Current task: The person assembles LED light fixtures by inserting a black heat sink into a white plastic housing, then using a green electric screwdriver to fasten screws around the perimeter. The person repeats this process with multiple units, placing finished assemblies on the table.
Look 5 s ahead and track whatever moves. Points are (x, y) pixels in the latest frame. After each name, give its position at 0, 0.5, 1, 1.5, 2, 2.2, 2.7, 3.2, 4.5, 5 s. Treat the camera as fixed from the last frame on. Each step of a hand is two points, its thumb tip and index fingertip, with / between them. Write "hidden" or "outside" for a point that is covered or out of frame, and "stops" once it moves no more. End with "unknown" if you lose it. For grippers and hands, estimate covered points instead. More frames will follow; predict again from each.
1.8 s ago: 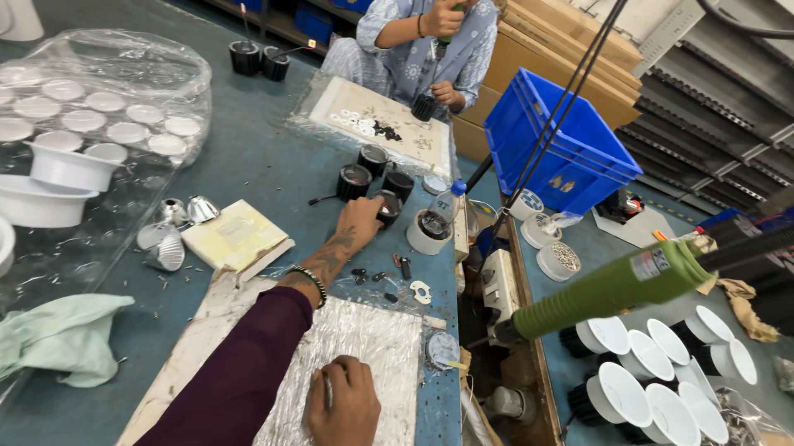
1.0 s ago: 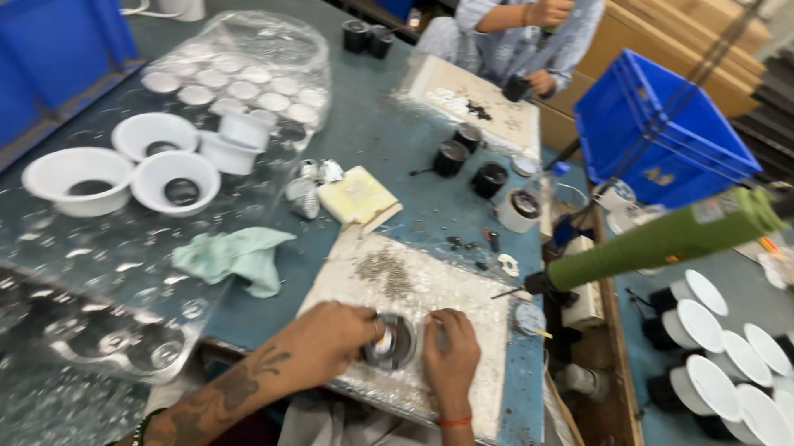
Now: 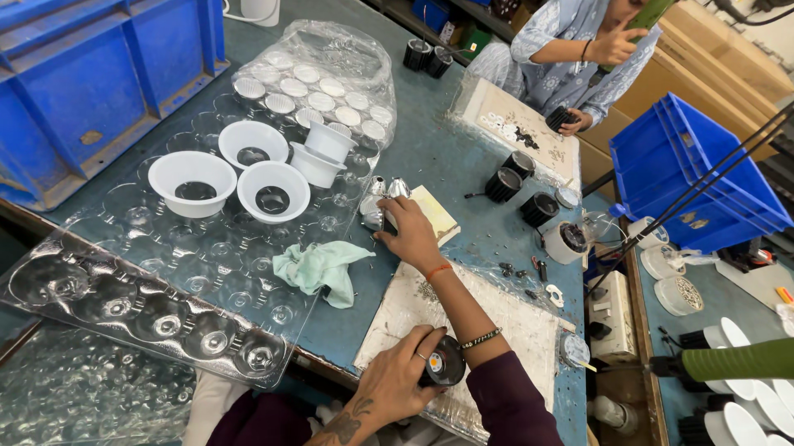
silver cone reflector: (375, 219) (464, 324) (446, 365) (436, 365) (434, 366) (432, 364) (435, 368) (435, 368) (439, 360) (440, 361)
right hand: (375, 238)/(378, 205) (472, 351)/(462, 297) (467, 388)/(442, 356) (461, 383)/(437, 353) (464, 378)/(436, 356) (465, 374)/(434, 356) (463, 386)/(439, 360) (474, 380)/(448, 350) (456, 377)/(439, 340) (457, 377)/(437, 341)

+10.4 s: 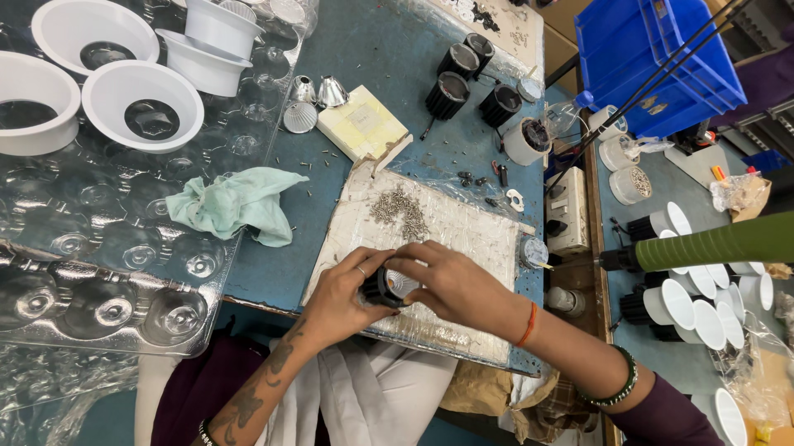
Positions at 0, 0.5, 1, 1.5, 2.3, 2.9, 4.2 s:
right hand: (412, 302)/(387, 265) (412, 299)/(388, 264) (426, 302)/(398, 275) (426, 305)/(407, 279) (430, 306)/(404, 284) (421, 294)/(389, 267) (416, 298)/(390, 270)

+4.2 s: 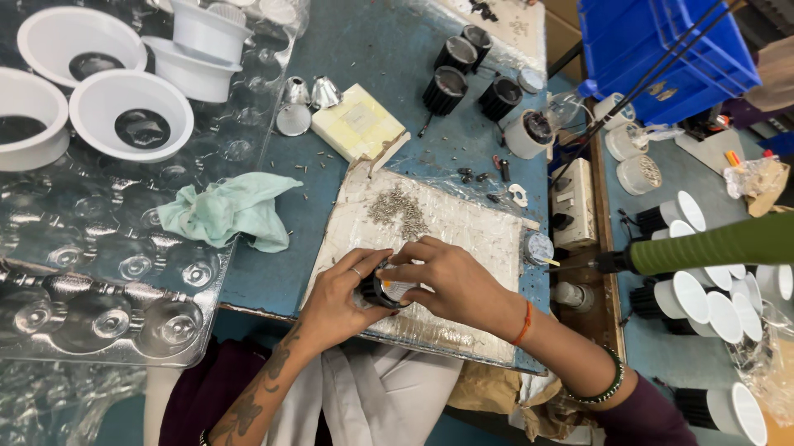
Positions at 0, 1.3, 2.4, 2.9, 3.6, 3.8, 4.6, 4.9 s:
black finned heat sink with LED: (385, 285) (391, 284) (425, 327) (453, 398) (450, 408) (443, 404) (423, 376) (418, 381)
silver cone reflector: (397, 284) (401, 281) (431, 296) (462, 373) (452, 399) (444, 393) (433, 340) (427, 344)
left hand: (394, 310)/(389, 250) (396, 316)/(390, 250) (406, 389)/(415, 285) (416, 400)/(453, 370) (417, 442)/(438, 414) (408, 430)/(425, 406) (405, 393)/(421, 338) (403, 390)/(412, 341)
right hand: (411, 300)/(384, 274) (408, 308)/(393, 262) (467, 315)/(426, 294) (504, 371)/(468, 350) (506, 402)/(478, 391) (499, 400)/(470, 383) (497, 388)/(448, 350) (486, 375)/(441, 354)

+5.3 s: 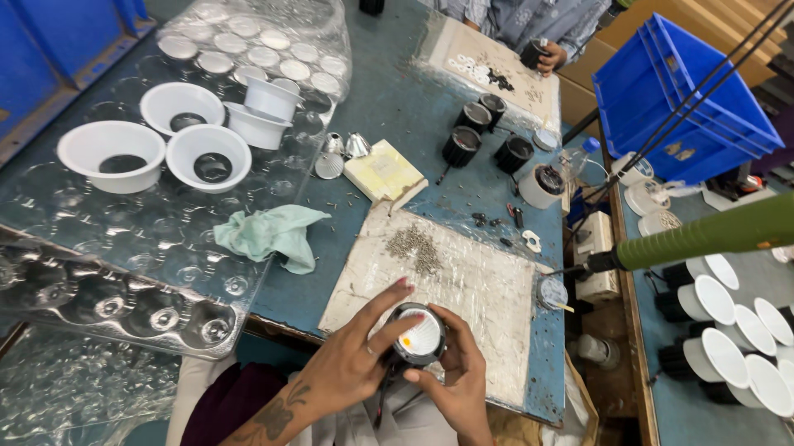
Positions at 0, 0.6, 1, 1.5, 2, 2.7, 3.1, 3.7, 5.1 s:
black finned heat sink with LED: (416, 337) (433, 308) (472, 333) (496, 415) (497, 374) (441, 333) (433, 339) (443, 324) (447, 332)
silver cone reflector: (418, 332) (435, 303) (471, 332) (489, 414) (493, 373) hidden hidden hidden hidden
white plastic housing: (208, 157) (227, 156) (212, 136) (441, 330) (443, 341) (469, 344) (469, 344) (471, 341) (432, 354)
left hand: (382, 357)/(418, 314) (235, 195)/(237, 179) (223, 155)/(216, 151) (444, 302)/(443, 315) (432, 316)/(445, 301) (432, 360)/(428, 296) (417, 377)/(451, 328) (436, 358)/(423, 278) (415, 349)/(462, 323)
right hand: (407, 368)/(436, 306) (417, 331)/(453, 293) (448, 354)/(493, 320) (472, 442)/(510, 390) (476, 397)/(511, 359) (437, 350)/(450, 327) (455, 341)/(424, 323) (441, 363)/(437, 347) (401, 353)/(471, 302)

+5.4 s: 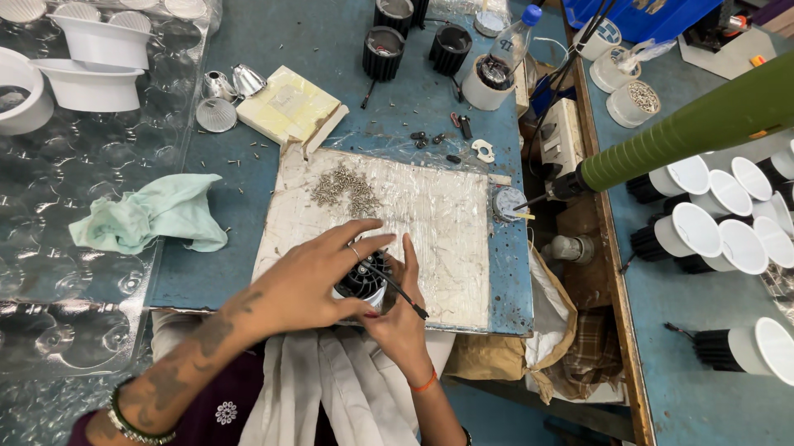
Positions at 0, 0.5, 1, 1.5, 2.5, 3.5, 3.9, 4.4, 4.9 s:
black finned heat sink with LED: (362, 276) (360, 264) (358, 259) (350, 272) stops
white plastic housing: (366, 301) (363, 293) (364, 284) (337, 289) stops
green electric screwdriver: (682, 125) (682, 125) (682, 125) (682, 125) (697, 217) (639, 287) (636, 311) (639, 313) (645, 325)
left hand: (363, 309)/(384, 239) (358, 306)/(386, 251) (354, 303)/(388, 254) (326, 306)/(345, 216) (311, 219)/(306, 207) (358, 306)/(343, 277) (387, 328)/(376, 306) (401, 341)/(395, 324) (404, 338)/(397, 321)
right hand: (350, 305)/(408, 234) (352, 301)/(406, 236) (351, 296)/(405, 234) (404, 306)/(458, 245) outside/(695, 175) (747, 321)/(603, 239) (776, 355)/(607, 286) (768, 361)/(604, 285) (754, 377)/(601, 291)

